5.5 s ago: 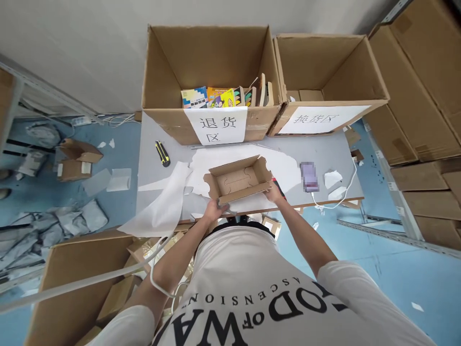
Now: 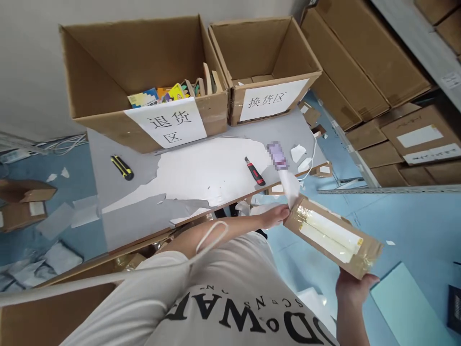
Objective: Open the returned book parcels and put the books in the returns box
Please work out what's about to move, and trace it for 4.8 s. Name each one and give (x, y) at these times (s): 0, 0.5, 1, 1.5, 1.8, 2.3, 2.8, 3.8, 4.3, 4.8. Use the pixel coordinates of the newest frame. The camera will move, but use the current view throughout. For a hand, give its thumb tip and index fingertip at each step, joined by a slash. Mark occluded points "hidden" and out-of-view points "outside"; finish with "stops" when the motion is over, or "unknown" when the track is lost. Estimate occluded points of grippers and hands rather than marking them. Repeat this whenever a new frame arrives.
opened small cardboard box: (332, 236) (285, 232) hidden hidden hidden hidden hidden hidden hidden hidden
taped cardboard parcel with white labels: (138, 277) (138, 277) (138, 277) (138, 277) (138, 277) (138, 277) (138, 277) (132, 286) (128, 305) (130, 313)
left hand: (282, 209)/(292, 211) (278, 208)/(276, 211) unknown
right hand: (376, 276)/(355, 252) (310, 249)/(301, 244) (280, 209)/(278, 205) (230, 163)/(224, 161) (202, 179)/(198, 176) (157, 250)/(156, 236) (135, 282)/(132, 265) (134, 269)/(124, 264) (112, 287)/(120, 277) (121, 294)/(124, 281)

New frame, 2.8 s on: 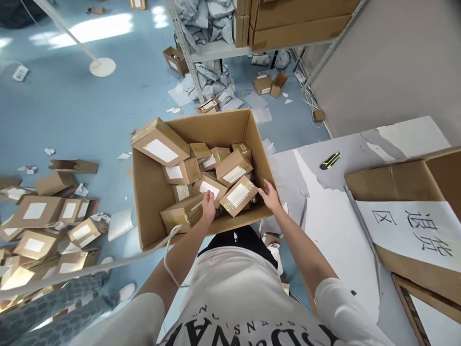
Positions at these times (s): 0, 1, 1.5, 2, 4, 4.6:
taped cardboard parcel with white labels: (233, 169) (230, 167) (227, 172) (225, 176) (235, 179) (259, 191)
left hand: (213, 191)/(215, 189) (224, 181)/(220, 176) unknown
right hand: (258, 189)/(263, 180) (244, 169)/(247, 161) (247, 166)/(246, 165) (244, 173)/(245, 169) (255, 199)/(264, 177) (283, 217)/(293, 197)

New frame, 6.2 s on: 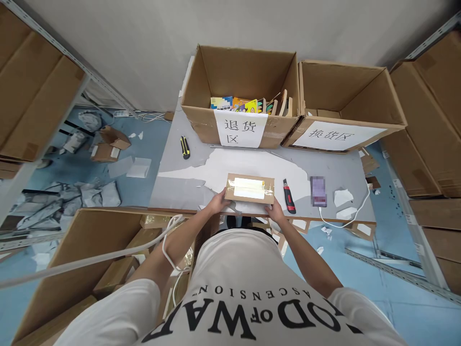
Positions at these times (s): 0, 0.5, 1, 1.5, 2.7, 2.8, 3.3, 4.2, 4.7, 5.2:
left hand: (233, 203)/(231, 189) (230, 195)/(231, 191) (231, 192)/(230, 192) (226, 205)/(225, 194) (224, 189)/(228, 191) (224, 193)/(228, 189) (231, 201)/(231, 195) (223, 195)/(225, 193) (227, 204)/(229, 200) (229, 187)/(227, 196)
right hand: (263, 205)/(268, 191) (268, 201)/(268, 196) (269, 193)/(270, 200) (273, 208)/(273, 200) unknown

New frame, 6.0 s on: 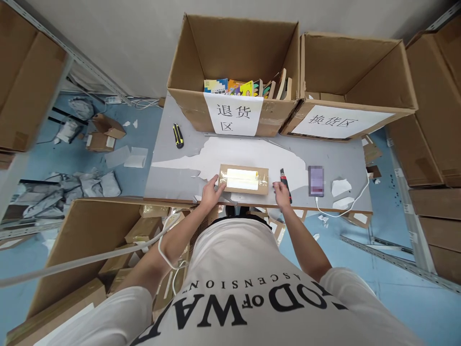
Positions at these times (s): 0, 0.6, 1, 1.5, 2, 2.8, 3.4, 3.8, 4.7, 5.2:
red and black utility knife: (285, 184) (257, 181) (233, 180) (238, 181) (281, 184) (279, 197) (278, 195) (280, 192) (292, 188) (279, 182)
left hand: (225, 185)/(219, 175) (233, 199)/(240, 191) (232, 197)/(240, 189) (232, 197)/(240, 189) (229, 196)/(241, 188) (242, 196)/(242, 168) (244, 195)/(242, 168) (245, 194)/(242, 168) (243, 189)/(241, 167) (231, 186)/(221, 170)

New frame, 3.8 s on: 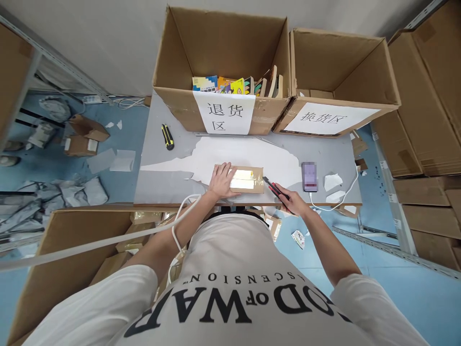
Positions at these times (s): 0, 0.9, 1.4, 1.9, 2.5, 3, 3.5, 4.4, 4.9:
red and black utility knife: (277, 192) (288, 187) (275, 181) (275, 179) (275, 182) (273, 189) stops
left hand: (241, 195)/(236, 168) (239, 190)/(235, 167) (226, 188)/(215, 172) (228, 189)/(215, 171) (226, 189)/(213, 171) (228, 200)/(221, 187) (232, 186)/(223, 169) (228, 195)/(229, 194) (213, 171)/(213, 167)
right hand: (279, 197)/(275, 185) (288, 193)/(292, 181) (276, 189)/(277, 179) (274, 186)/(277, 177) (273, 191)/(277, 180) (262, 178)/(257, 171) (250, 199)/(249, 190) (249, 155)/(249, 154) (260, 190)/(263, 189)

